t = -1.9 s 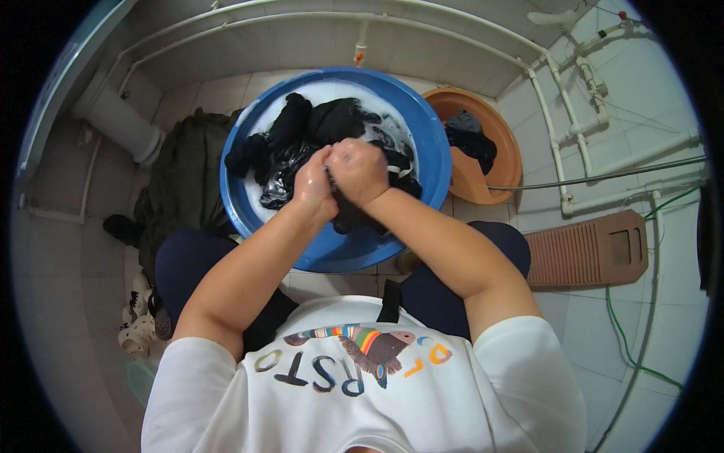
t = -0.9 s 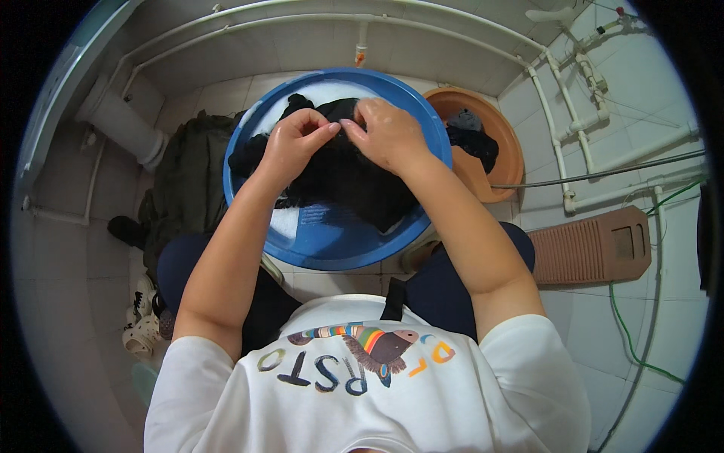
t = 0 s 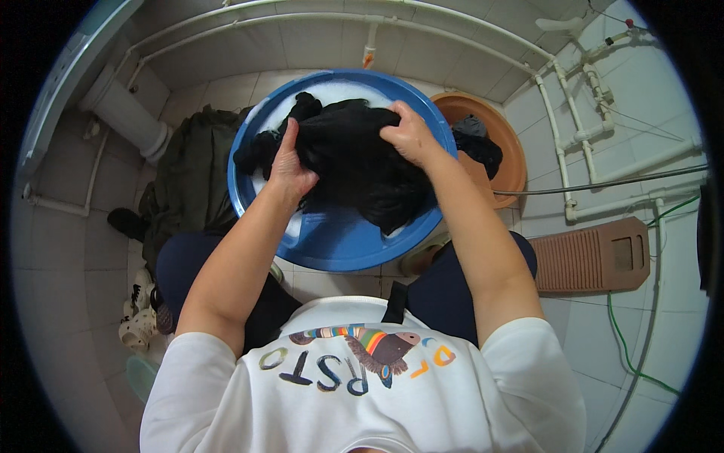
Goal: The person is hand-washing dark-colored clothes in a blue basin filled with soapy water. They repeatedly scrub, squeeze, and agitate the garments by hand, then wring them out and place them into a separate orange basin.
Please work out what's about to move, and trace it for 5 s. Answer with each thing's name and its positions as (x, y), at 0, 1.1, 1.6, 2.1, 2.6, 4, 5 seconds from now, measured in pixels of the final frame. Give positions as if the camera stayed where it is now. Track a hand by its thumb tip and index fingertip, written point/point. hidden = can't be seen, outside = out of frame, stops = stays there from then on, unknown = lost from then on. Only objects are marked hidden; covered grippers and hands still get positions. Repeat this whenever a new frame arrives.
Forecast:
black garment with white drawstring: (355, 168) (354, 197) (374, 177) (362, 169) (361, 197) (373, 169) (367, 172)
left hand: (305, 118)/(324, 121) (336, 138)/(346, 144) (320, 182)/(312, 162) (309, 113)/(331, 116) (338, 147)/(350, 149) (339, 183)/(333, 168) (316, 167)/(335, 158)
right hand: (382, 131)/(382, 116) (338, 142)/(345, 153) (439, 74)/(418, 96) (388, 126)/(396, 109) (337, 152)/(343, 152) (433, 85)/(423, 93) (307, 194)/(309, 192)

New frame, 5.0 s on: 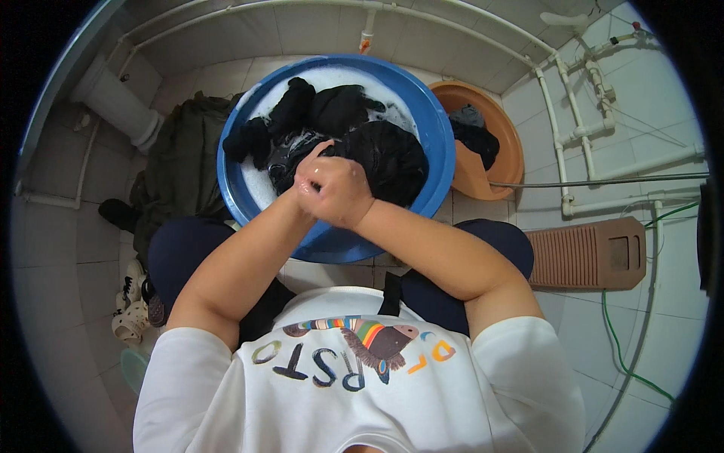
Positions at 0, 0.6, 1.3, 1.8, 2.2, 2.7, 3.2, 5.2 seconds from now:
black garment with white drawstring: (368, 161) (351, 149) (355, 190) (354, 178) (341, 153) (359, 185) (370, 178) (368, 174)
left hand: (315, 154)/(335, 145) (299, 86)/(321, 85) (338, 142)/(360, 144) (355, 160)/(337, 141) (274, 86)/(303, 83) (341, 130)/(358, 133) (329, 134)/(338, 148) (329, 134)/(337, 145)
right hand: (305, 182)/(307, 180) (366, 141)/(372, 121) (340, 142)/(346, 146) (355, 105)/(349, 112) (369, 126)/(365, 114) (358, 126)/(358, 138) (308, 173)/(313, 173) (304, 181)/(313, 183)

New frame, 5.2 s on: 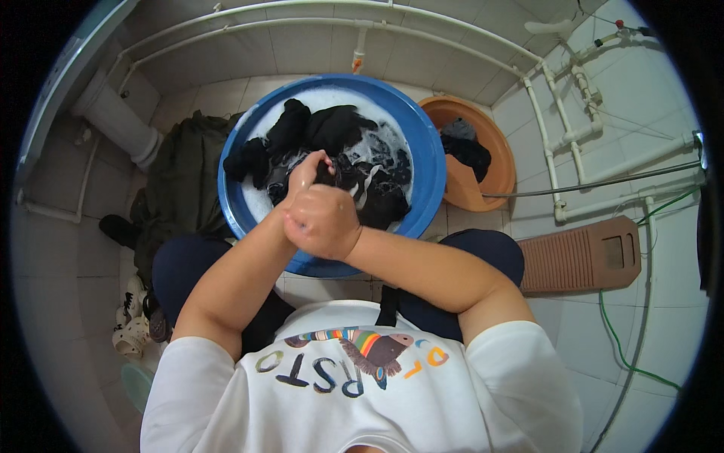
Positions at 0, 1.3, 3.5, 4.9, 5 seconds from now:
black garment with white drawstring: (360, 190) (335, 177) (325, 139) (338, 192) (338, 202)
left hand: (321, 154)/(329, 163) (313, 152)/(301, 132) (278, 107)/(292, 85) (327, 154)/(338, 154) (328, 153)/(340, 154)
right hand: (299, 199)/(307, 201) (374, 173)/(379, 155) (389, 96)/(382, 87) (333, 145)/(335, 153) (331, 153)/(334, 161)

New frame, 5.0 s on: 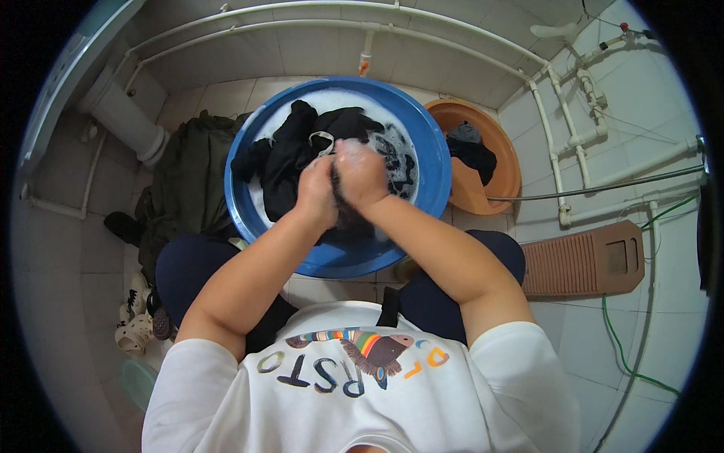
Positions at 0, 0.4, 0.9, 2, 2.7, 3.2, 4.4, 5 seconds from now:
black garment with white drawstring: (342, 204) (329, 198) (339, 184) (320, 171) (323, 172) (320, 183) (327, 172) (326, 202)
left hand: (333, 155)/(344, 156) (321, 144)/(330, 148) (351, 159)/(346, 140) (303, 141)/(314, 150) (305, 144)/(314, 156) (337, 145)/(331, 132) (295, 125)/(307, 125) (312, 148)/(322, 155)
right hand: (335, 155)/(338, 163) (329, 156)/(329, 163) (358, 112)/(354, 126) (302, 189)/(312, 191) (305, 191)/(312, 192) (346, 138)/(343, 133) (361, 162)/(356, 149) (317, 167)/(322, 173)

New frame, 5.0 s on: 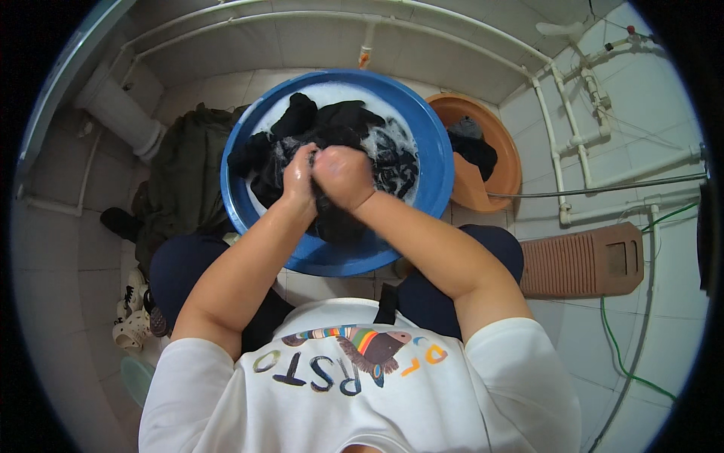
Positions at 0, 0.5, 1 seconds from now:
black garment with white drawstring: (326, 198) (341, 184) (328, 165)
left hand: (311, 142)/(322, 150) (347, 166)/(342, 156) (282, 127)/(303, 126)
right hand: (317, 163)/(322, 169) (355, 119)/(356, 131) (349, 146)/(348, 118)

